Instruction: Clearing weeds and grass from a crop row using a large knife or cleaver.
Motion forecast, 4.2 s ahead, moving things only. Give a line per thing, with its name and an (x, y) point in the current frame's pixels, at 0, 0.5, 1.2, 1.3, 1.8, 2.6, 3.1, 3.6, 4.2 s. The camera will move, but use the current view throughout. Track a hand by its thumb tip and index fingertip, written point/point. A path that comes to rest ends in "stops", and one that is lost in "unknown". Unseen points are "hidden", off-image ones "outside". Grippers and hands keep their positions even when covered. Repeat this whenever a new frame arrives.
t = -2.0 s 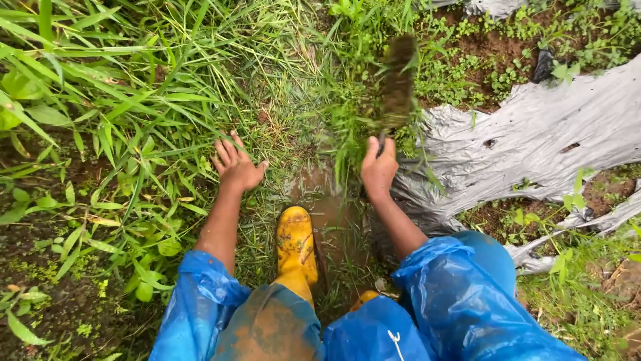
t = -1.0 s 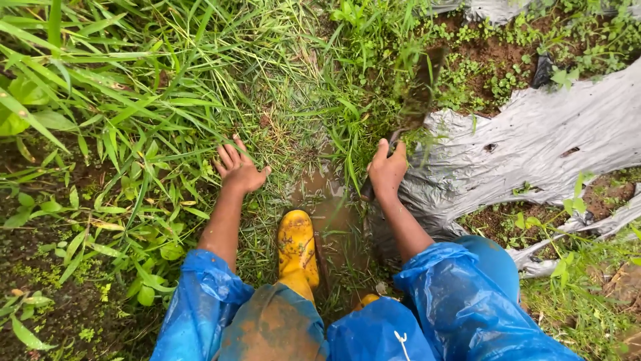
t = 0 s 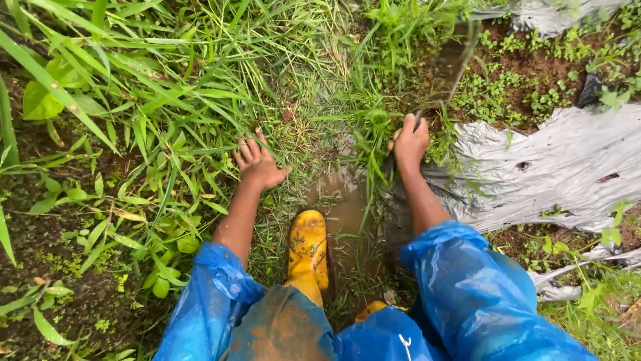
cleaver with black handle: (441, 85) (419, 86) (388, 106) (394, 109) (394, 145) (408, 140) (421, 127) (409, 139) (392, 130)
right hand: (411, 115)/(406, 124) (403, 115)/(399, 125) (376, 140)/(376, 148) (386, 145)/(385, 157) (376, 182)/(376, 188) (384, 175)/(378, 186) (396, 170)/(394, 174) (382, 177)/(388, 181) (374, 163)/(368, 175)

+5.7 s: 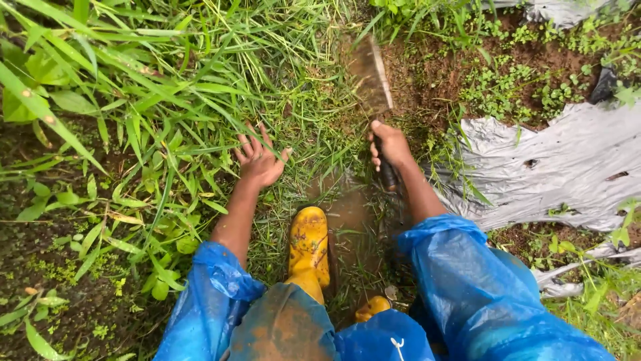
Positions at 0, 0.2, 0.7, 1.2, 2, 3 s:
cleaver with black handle: (375, 90) (372, 82) (389, 110) (372, 121) (427, 127) (399, 127)
left hand: (286, 148)/(263, 126) (287, 148)/(263, 127) (284, 150)/(263, 129) (270, 148)/(274, 146) (275, 151)/(270, 146) (271, 166)/(244, 146)
right hand: (376, 121)/(372, 137) (370, 109)/(365, 126) (379, 140)/(372, 155) (374, 159)/(372, 174) (400, 167)/(405, 166) (377, 166)/(377, 174)

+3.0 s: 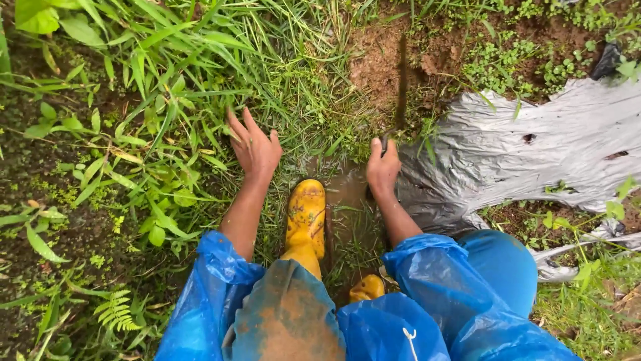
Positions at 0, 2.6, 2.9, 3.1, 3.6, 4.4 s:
cleaver with black handle: (401, 100) (220, 129) (223, 119) (236, 126) (293, 54) (310, 68)
right hand: (377, 138)/(377, 148) (238, 153)/(249, 163) (239, 133)/(256, 138) (246, 141)/(258, 141) (298, 100)/(303, 112) (317, 125)/(325, 123)

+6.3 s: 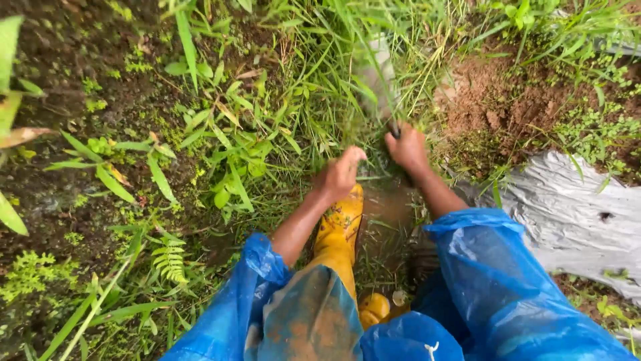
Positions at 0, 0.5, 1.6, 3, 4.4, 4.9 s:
cleaver with black handle: (380, 88) (372, 116) (425, 86) (366, 80) (363, 100) (342, 112)
left hand: (354, 157)/(363, 157) (328, 167)/(302, 141) (343, 132)/(318, 92) (326, 101)/(333, 92) (327, 187)/(314, 161) (329, 203)/(330, 176)
right hand: (382, 146)/(389, 141) (394, 152)/(401, 148) (422, 127)/(425, 134) (367, 126)/(375, 123) (385, 134)/(391, 138) (371, 137)/(386, 137)

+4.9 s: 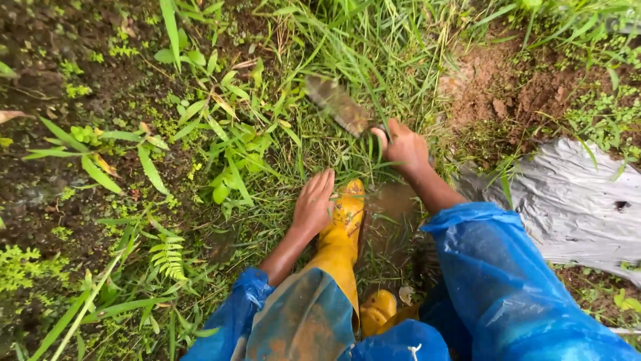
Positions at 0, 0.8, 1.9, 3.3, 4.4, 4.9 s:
cleaver with black handle: (343, 110) (418, 57) (334, 47) (356, 62) outside outside
left hand: (332, 203)/(332, 176) (336, 198)/(333, 175) (326, 187)/(317, 156) (323, 185)/(319, 161) (321, 200)/(312, 179) (323, 195)/(314, 189)
right hand: (372, 135)/(388, 134) (414, 95)/(419, 106) (333, 80)/(336, 89) (356, 87)/(367, 100) (344, 57)/(338, 84) outside

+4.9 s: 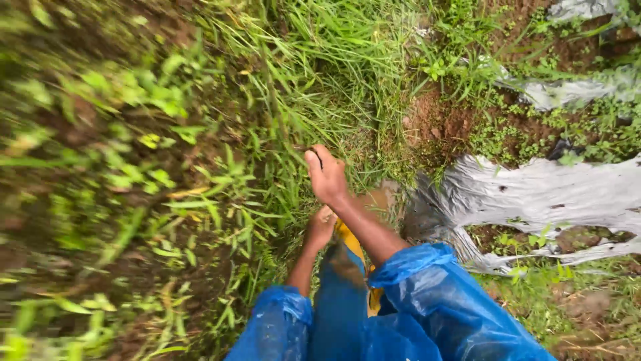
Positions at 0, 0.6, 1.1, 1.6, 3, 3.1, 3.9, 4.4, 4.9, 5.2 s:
cleaver with black handle: (281, 120) (243, 60) (254, 5) outside outside outside outside outside outside outside
left hand: (337, 215)/(332, 210) (323, 223)/(320, 218) (333, 143)/(322, 130) (318, 59)/(309, 48) (278, 24)/outside (277, 21)/(226, 1) outside outside outside outside
right hand: (313, 152)/(306, 164) (275, 93)/(280, 106) (299, 40)/(300, 58) outside outside outside outside outside outside outside

